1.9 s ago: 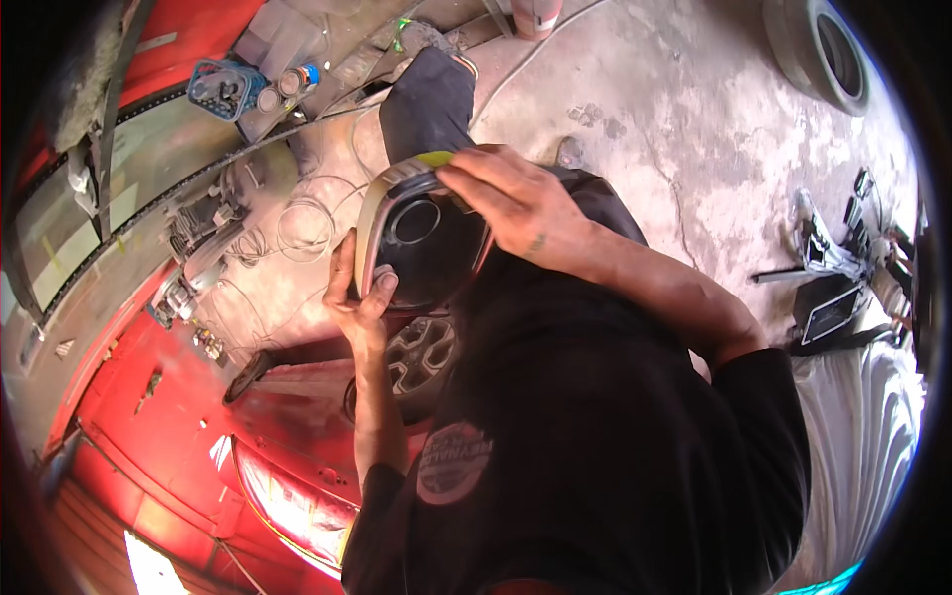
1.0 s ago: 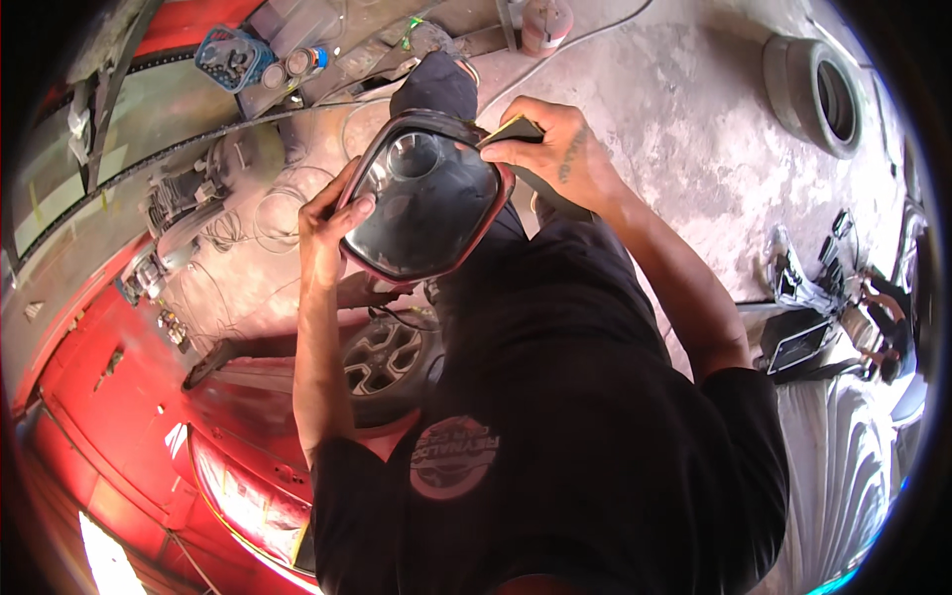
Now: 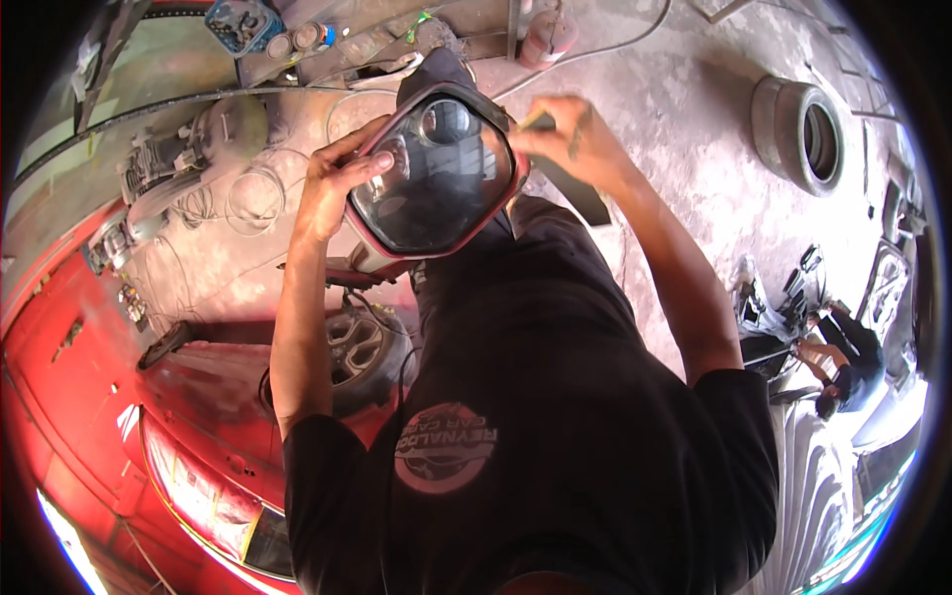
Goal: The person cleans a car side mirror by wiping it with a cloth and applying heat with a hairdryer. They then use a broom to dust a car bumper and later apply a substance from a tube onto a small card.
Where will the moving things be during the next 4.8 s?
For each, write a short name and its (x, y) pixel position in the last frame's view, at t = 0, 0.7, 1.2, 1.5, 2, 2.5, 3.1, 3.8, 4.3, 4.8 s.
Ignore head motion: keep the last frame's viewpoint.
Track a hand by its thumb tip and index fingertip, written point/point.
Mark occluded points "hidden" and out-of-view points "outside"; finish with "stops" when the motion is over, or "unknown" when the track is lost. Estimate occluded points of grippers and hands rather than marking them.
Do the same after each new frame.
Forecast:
car side mirror: (433, 174) (436, 173) (440, 174) (438, 170) (446, 181) (452, 189) (458, 184) (458, 192) (455, 195) (444, 188)
yellow-backed sandpaper sheet: (568, 178) (574, 206) (579, 175) (581, 180) (587, 207) (574, 151) (584, 159) (590, 184) (593, 209) (584, 222)
left hand: (390, 159)/(387, 123) (394, 153)/(394, 116) (401, 153)/(408, 120) (395, 148)/(402, 115) (405, 152)/(413, 115) (419, 160)/(434, 122) (429, 154)/(443, 118) (426, 157)/(443, 121) (424, 161)/(440, 124) (406, 160)/(420, 126)
right hand: (517, 140)/(533, 131) (524, 175)/(544, 164) (525, 146)/(547, 139) (530, 140)/(551, 137) (538, 182)/(556, 168) (515, 112)/(527, 102) (527, 124)/(544, 112) (532, 152)/(553, 139) (540, 171)/(555, 156) (531, 185)/(548, 169)

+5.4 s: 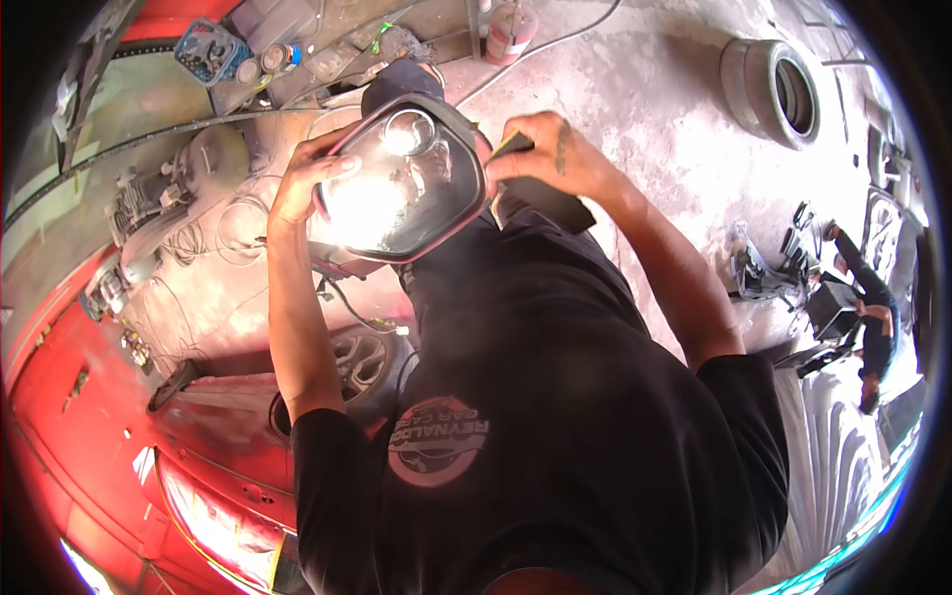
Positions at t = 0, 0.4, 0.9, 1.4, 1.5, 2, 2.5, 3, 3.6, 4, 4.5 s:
car side mirror: (402, 180) (389, 199) (388, 218) (411, 222) (412, 221) (413, 223) (406, 214) (400, 211) (390, 210) stops
yellow-backed sandpaper sheet: (546, 195) (525, 208) hidden hidden hidden hidden hidden hidden hidden hidden hidden
left hand: (349, 164)/(362, 131) (322, 196)/(337, 146) (334, 240)/(321, 182) (376, 257)/(356, 197) (377, 259)/(357, 199) (382, 261)/(358, 201) (366, 250)/(343, 190) (354, 239)/(330, 185) (343, 237)/(321, 186) (323, 231)/(315, 187) (330, 225)/(322, 178)
right hand: (492, 166)/(507, 153) (474, 180)/(485, 167) (474, 191)/(478, 173) (493, 201)/(480, 179) (490, 202)/(479, 180) (491, 203)/(477, 182) (486, 195)/(479, 168) (501, 181)/(499, 155) (488, 179)/(485, 162) (476, 194)/(472, 167) (460, 176)/(458, 150)

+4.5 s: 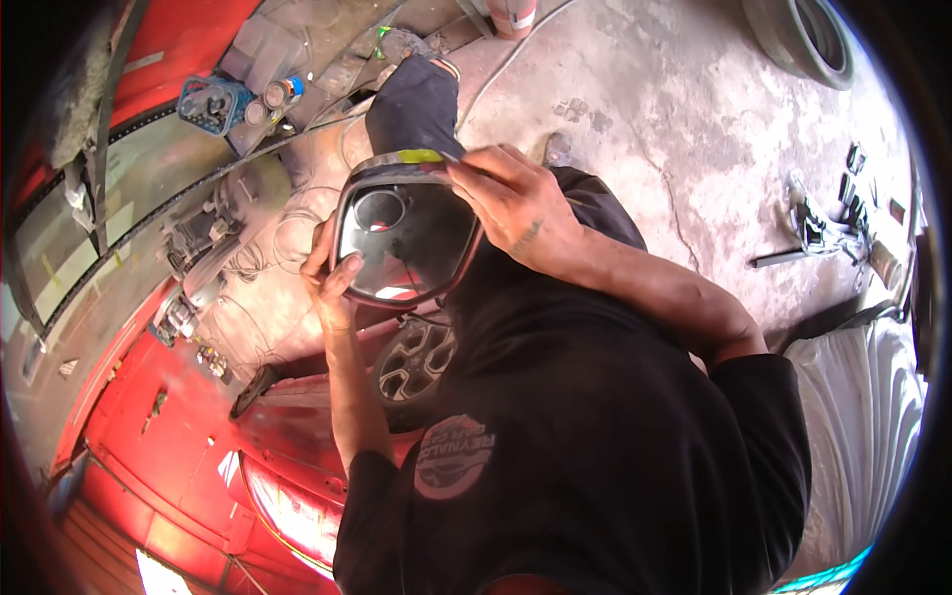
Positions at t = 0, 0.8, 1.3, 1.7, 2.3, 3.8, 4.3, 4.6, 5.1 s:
car side mirror: (408, 231) (410, 222) (413, 228) (412, 226) (418, 208) (313, 284) (281, 272) (288, 257) (283, 259)
yellow-backed sandpaper sheet: hidden (289, 73) hidden (96, 51) stops
white cloth: (76, 198) (76, 198) (76, 198) (76, 198) (76, 198) (69, 185) (152, 279) (205, 261) (259, 281)
left hand: (357, 259)/(342, 213) (375, 241)/(351, 196) (378, 238)/(361, 192) (372, 233)/(361, 184) (370, 220)/(370, 171) (280, 300)/(292, 268) (242, 285)/(263, 250) (248, 265)/(266, 235) (243, 261)/(269, 233)
right hand: (465, 197)/(455, 173) (222, 41)/(224, 27) unknown

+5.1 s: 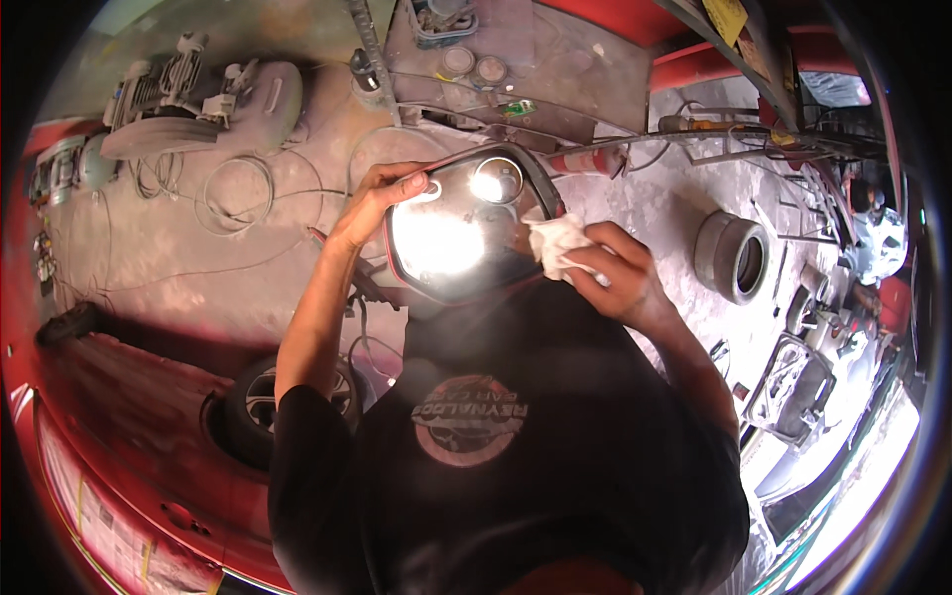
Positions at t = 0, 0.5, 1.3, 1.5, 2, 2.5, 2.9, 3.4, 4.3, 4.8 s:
car side mirror: (466, 223) (477, 231) (468, 228) (458, 237) (453, 250) (527, 243) (664, 298) (762, 334) (799, 345) (821, 330)
white cloth: (558, 244) (514, 134) (583, 259) (554, 164) outside outside outside hidden hidden hidden
left hand: (425, 179)/(437, 178) (428, 186)/(446, 175) (417, 189)/(427, 184) (415, 197)/(415, 181) (403, 212)/(414, 211) (533, 195)/(519, 187) (697, 264)/(682, 261) (781, 316)/(772, 314) (809, 335)/(803, 330) (829, 323)/(823, 318)
right hand: (579, 266)/(571, 245) (529, 168)/(527, 155) (575, 273)/(581, 256) (551, 190)/(560, 165) outside (597, 331)/(594, 327) (676, 344)/(664, 337) (758, 374)/(751, 354) (801, 352)/(797, 345) (821, 340)/(816, 334)

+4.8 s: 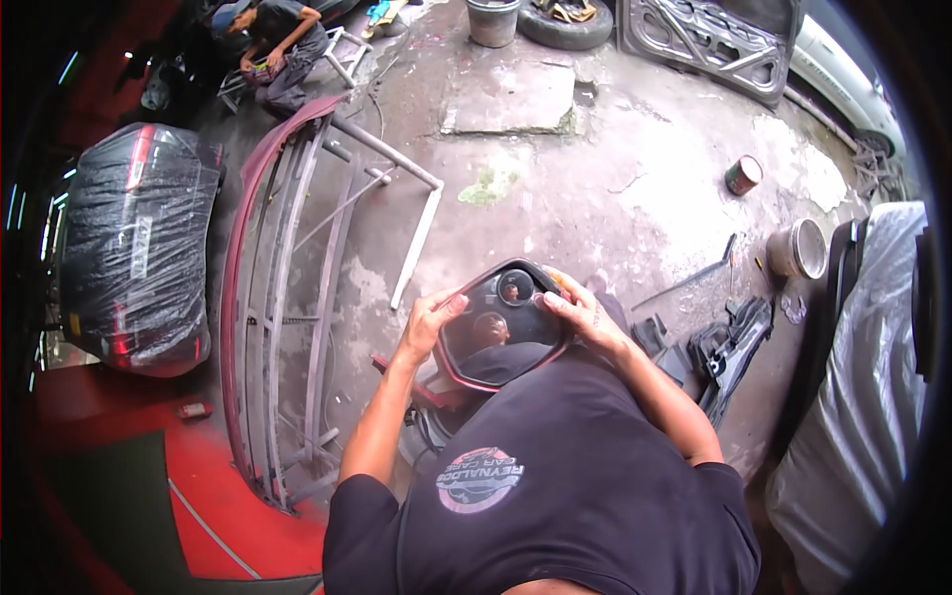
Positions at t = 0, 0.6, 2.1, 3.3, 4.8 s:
car side mirror: (501, 326) (458, 83) outside outside outside
teal heat gun (hairdryer): (381, 10) (381, 10) (381, 10) outside outside
left hand: (462, 295)/(470, 293) (417, 82)/(427, 100) (365, 8)/(373, 12) (336, 1)/(350, 7) outside/(328, 7)
right hand: (547, 296)/(542, 274) (471, 48)/(469, 59) (386, 3)/(386, 5) outside outside

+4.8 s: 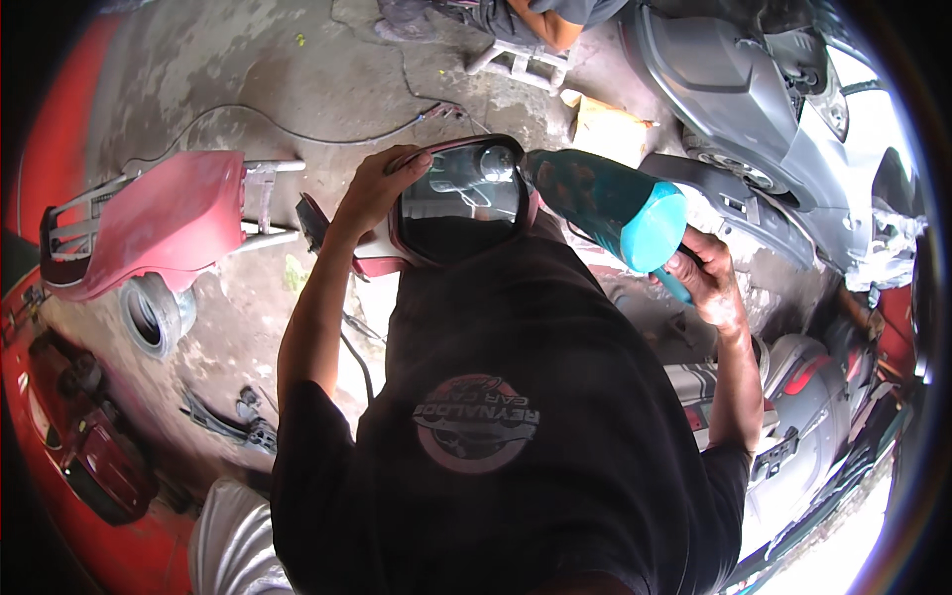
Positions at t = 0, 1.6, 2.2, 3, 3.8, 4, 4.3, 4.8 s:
car side mirror: (460, 201) (418, 205) stops
teal heat gun (hairdryer): (617, 208) (632, 203) (621, 192) (596, 156) (576, 201) (567, 168) (560, 182) (565, 163)
left hand: (428, 160)/(424, 158) (363, 161)/(378, 165) (360, 162)/(384, 156) (362, 164)/(358, 177) (366, 160)/(371, 174) (371, 164)/(379, 172) (373, 162)/(386, 167) (367, 165)/(374, 164)
right hand: (665, 257)/(649, 237) (696, 255)/(656, 253) (691, 240)/(650, 242) (666, 211)/(627, 210) (639, 246)/(615, 231) (634, 221)/(609, 210) (625, 228)/(601, 217) (626, 214)/(604, 216)

